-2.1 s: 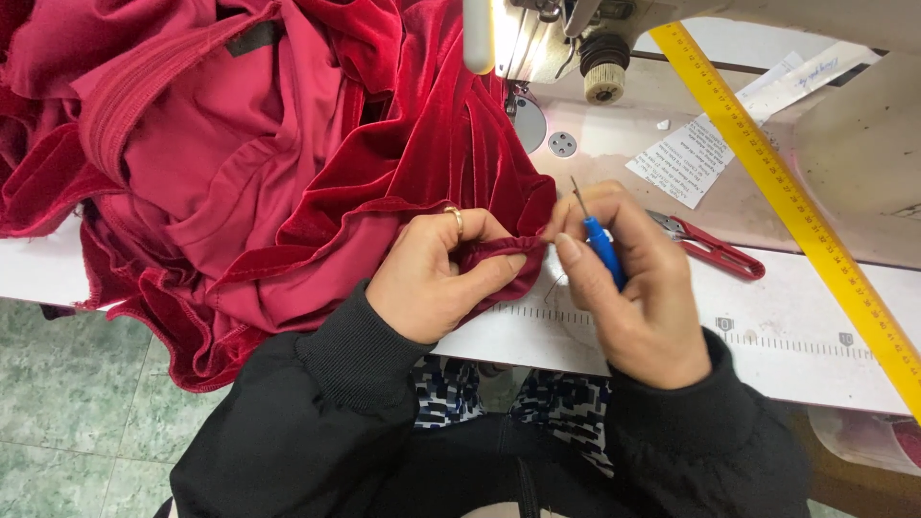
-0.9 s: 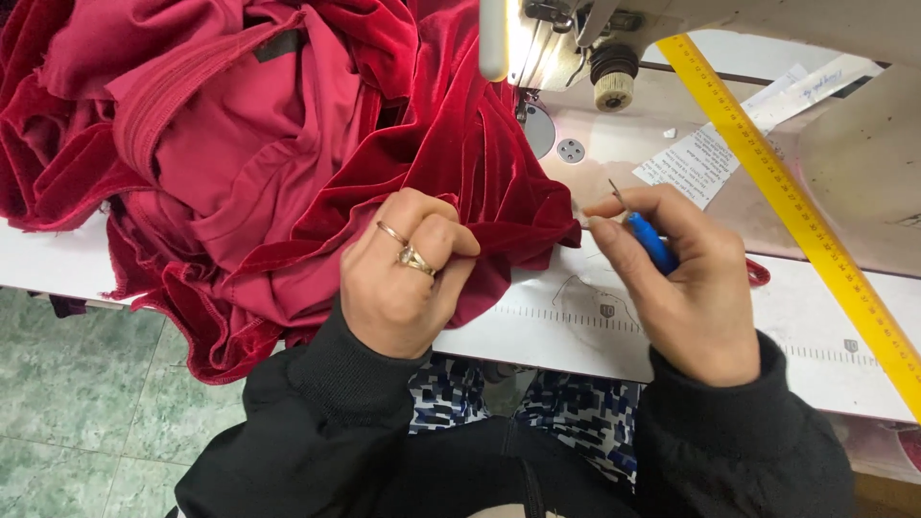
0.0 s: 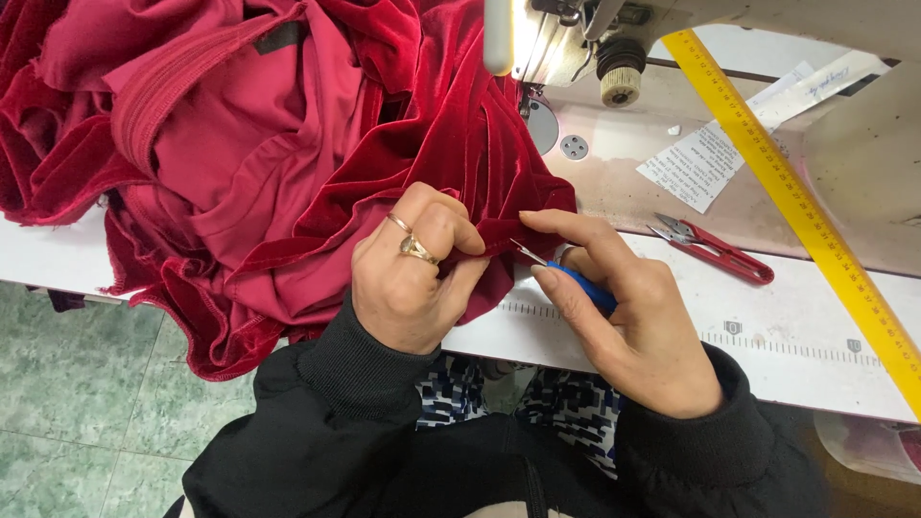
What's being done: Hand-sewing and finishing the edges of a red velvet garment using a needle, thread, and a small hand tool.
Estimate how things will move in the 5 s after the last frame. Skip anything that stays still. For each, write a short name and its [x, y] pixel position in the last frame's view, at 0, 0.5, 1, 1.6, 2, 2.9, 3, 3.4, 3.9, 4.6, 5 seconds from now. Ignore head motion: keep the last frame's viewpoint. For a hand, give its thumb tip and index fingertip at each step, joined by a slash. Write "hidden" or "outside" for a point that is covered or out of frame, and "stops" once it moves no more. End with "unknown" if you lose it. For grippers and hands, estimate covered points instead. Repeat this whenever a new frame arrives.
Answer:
red velvet garment: [295, 165] [295, 163] [320, 162] [342, 145] [329, 144] [296, 140] [297, 141] [294, 141] [277, 144] [264, 142] [263, 137]
blue-handled seam ripper: [577, 281] [584, 271] [769, 188] [889, 200] outside [896, 300] [887, 307] [576, 243] [558, 233] [651, 217] [607, 230]
left hand: [479, 230]/[467, 250] [490, 235]/[479, 258] [498, 237]/[488, 253] [368, 261]/[370, 264] unknown
right hand: [541, 274]/[525, 219] [551, 257]/[526, 221] [785, 177]/[768, 145] [913, 187]/[912, 155] outside outside outside [525, 251]/[530, 222] [506, 227]/[519, 215] [612, 219]/[592, 246] [560, 225]/[560, 226]

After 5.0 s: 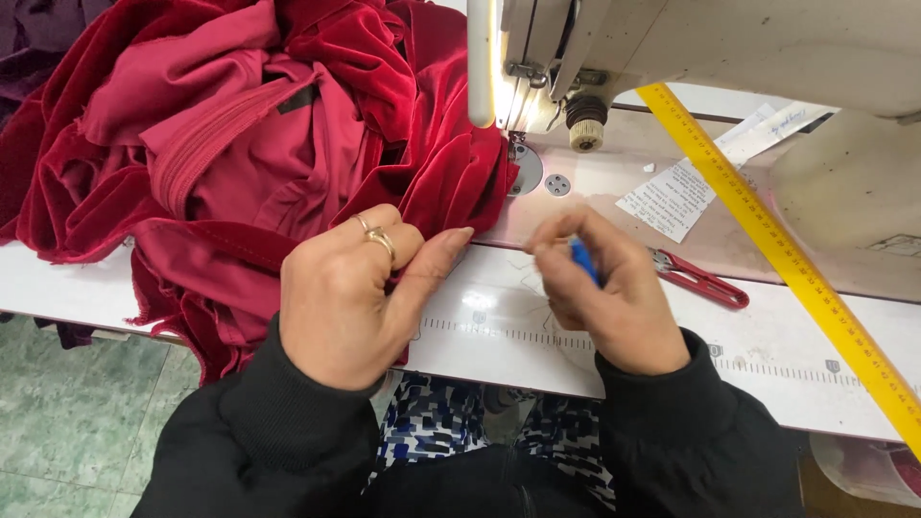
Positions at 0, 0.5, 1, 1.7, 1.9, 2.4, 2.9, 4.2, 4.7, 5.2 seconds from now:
red velvet garment: [278, 184] [274, 182] [274, 186] [293, 192] [290, 193] [295, 197] [293, 196] [287, 193] stops
blue-handled seam ripper: [581, 258] [671, 251] [885, 322] [626, 288] [702, 269] [571, 286] [588, 290] [757, 251] [656, 283] [621, 260]
left hand: [457, 234]/[395, 287] [421, 238]/[389, 287] [410, 250]/[412, 238] [506, 278]/[497, 260] [495, 283]/[486, 257] [541, 288]/[512, 282] [534, 305]/[532, 279] [502, 292]/[500, 262] [522, 287]/[507, 265] [483, 252]/[480, 247]
right hand: [539, 254]/[540, 255] [628, 259]/[607, 247] [898, 264]/[861, 266] [571, 286]/[563, 314] [661, 259]/[659, 284] [554, 287]/[572, 314] [549, 276]/[582, 315] [724, 219]/[690, 240] [594, 277]/[559, 288] [578, 256]/[591, 287]

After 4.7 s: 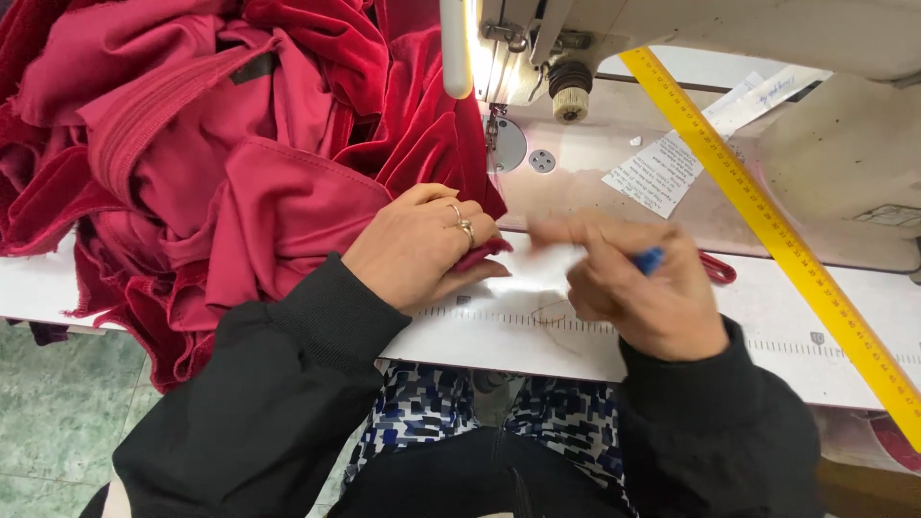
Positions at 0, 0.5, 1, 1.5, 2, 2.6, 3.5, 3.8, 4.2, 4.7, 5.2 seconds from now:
blue-handled seam ripper: [648, 260] [610, 238] [666, 215] [580, 235] [676, 253] [632, 260] [613, 254] [588, 256] [559, 265] [608, 232] [651, 244]
left hand: [508, 269]/[492, 246] [468, 234]/[465, 228] [472, 255]/[473, 227] [431, 195]/[440, 201] [416, 207]/[443, 195] [474, 259]/[488, 251] [441, 246]/[423, 234] [452, 232]/[469, 211] [458, 208]/[457, 203] [454, 201]/[464, 187] [427, 147]/[411, 149]
right hand: [583, 256]/[546, 268] [566, 234]/[579, 267] [616, 196]/[578, 160] [530, 225]/[579, 264] [606, 239]/[657, 285] [577, 246]/[597, 296] [567, 235]/[574, 280] [541, 236]/[551, 277] [504, 274]/[518, 284] [551, 226]/[560, 239] [589, 234]/[605, 258]

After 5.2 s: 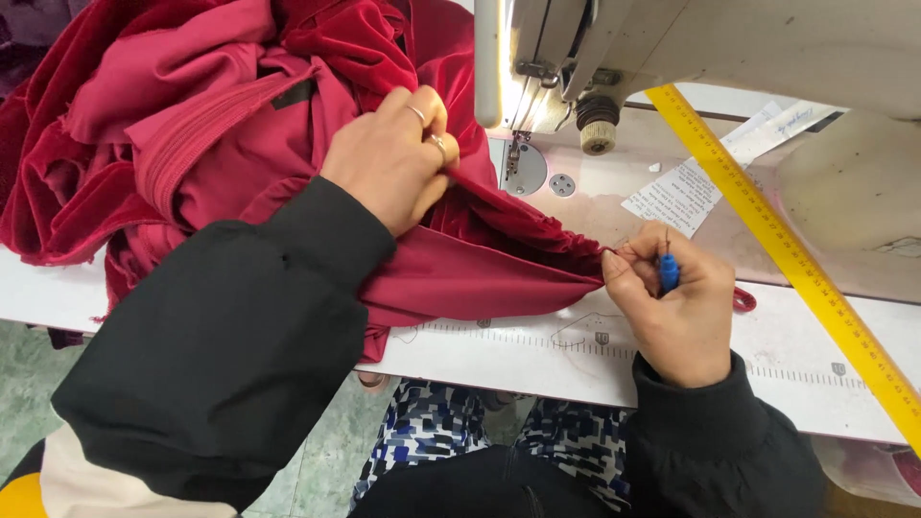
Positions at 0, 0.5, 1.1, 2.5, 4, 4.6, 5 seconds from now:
red velvet garment: [291, 184] [292, 184] [294, 186] [295, 189] [303, 197] [284, 192] [255, 201]
blue-handled seam ripper: [669, 269] [653, 265] [655, 262] [801, 285] [712, 229] [686, 246] [570, 260]
left hand: [448, 168]/[432, 170] [456, 202]/[480, 189] [514, 233]/[511, 223] [352, 111]/[349, 111] [569, 310]/[559, 240] [385, 320]/[362, 328] [371, 299]/[324, 339]
right hand: [607, 256]/[623, 281] [594, 247]/[606, 272] [599, 242]/[605, 270] [720, 250]/[757, 312] [663, 198]/[626, 224] [629, 222]/[630, 262] [509, 252]/[502, 254]

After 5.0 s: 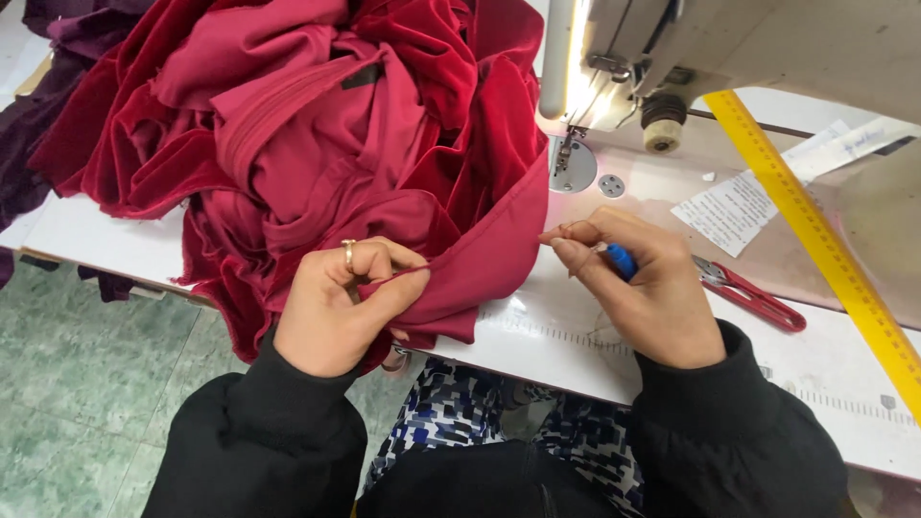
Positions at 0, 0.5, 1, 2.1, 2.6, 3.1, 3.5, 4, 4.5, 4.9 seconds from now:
red velvet garment: [324, 173] [317, 182] [326, 182] [328, 182] [327, 179] [335, 173] [349, 168] [344, 170] [358, 177] [351, 171]
blue-handled seam ripper: [619, 259] [543, 247] [554, 259] [563, 259] [590, 249] [641, 241] [721, 258] [796, 264] [808, 271] [672, 292]
left hand: [419, 278]/[373, 310] [409, 287]/[461, 243] [426, 270]/[457, 241] [493, 268]/[472, 238] [502, 284]/[496, 265] [497, 293]/[494, 278] [419, 266]/[423, 258] [300, 210]/[300, 184] [550, 274]/[571, 266] [501, 265]/[552, 260]
right hand: [557, 245]/[550, 247] [535, 237]/[522, 243] [526, 247]/[532, 252] [526, 240]/[528, 248] [543, 228]/[528, 206] [645, 202]/[634, 206] [675, 237]/[660, 231] [757, 248]/[737, 282] [817, 229]/[783, 265] [624, 288]/[609, 282]

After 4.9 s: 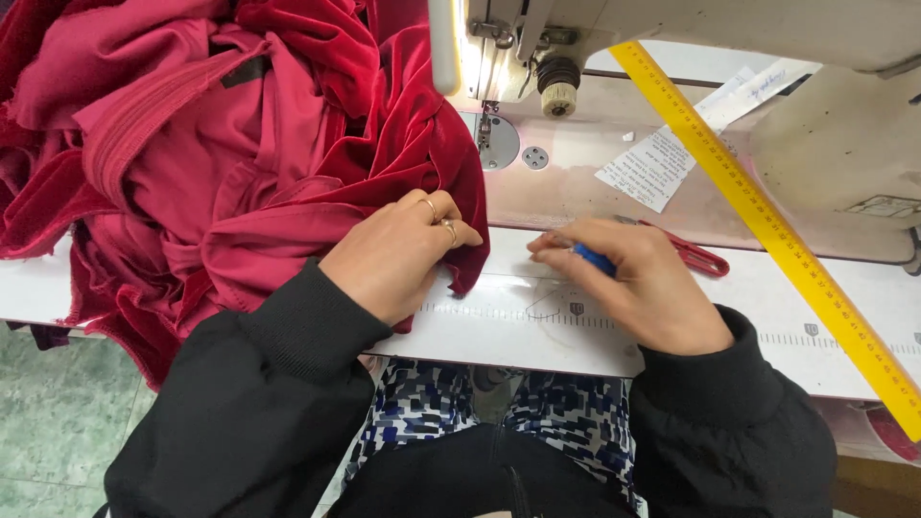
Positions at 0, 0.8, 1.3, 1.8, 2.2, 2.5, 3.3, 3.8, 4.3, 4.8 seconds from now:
blue-handled seam ripper: [591, 258] [593, 242] [715, 215] [521, 281] [579, 247] [568, 257] [603, 246] [582, 254] [600, 250] [628, 248]
left hand: [428, 253]/[480, 241] [483, 247]/[482, 242] [479, 270]/[497, 245] [450, 211]/[476, 201] [482, 273]/[481, 230] [462, 194]/[473, 197] [486, 244]/[486, 245] [492, 239]/[490, 242] [488, 251]/[480, 257] [515, 265]/[519, 249]
right hand: [545, 260]/[532, 255] [544, 230]/[531, 234] [692, 205]/[648, 249] [449, 308]/[474, 238] [516, 246]/[521, 251] [495, 259]/[505, 252] [531, 247]/[527, 238] [510, 255]/[508, 240] [540, 242]/[537, 249] [579, 234]/[568, 251]

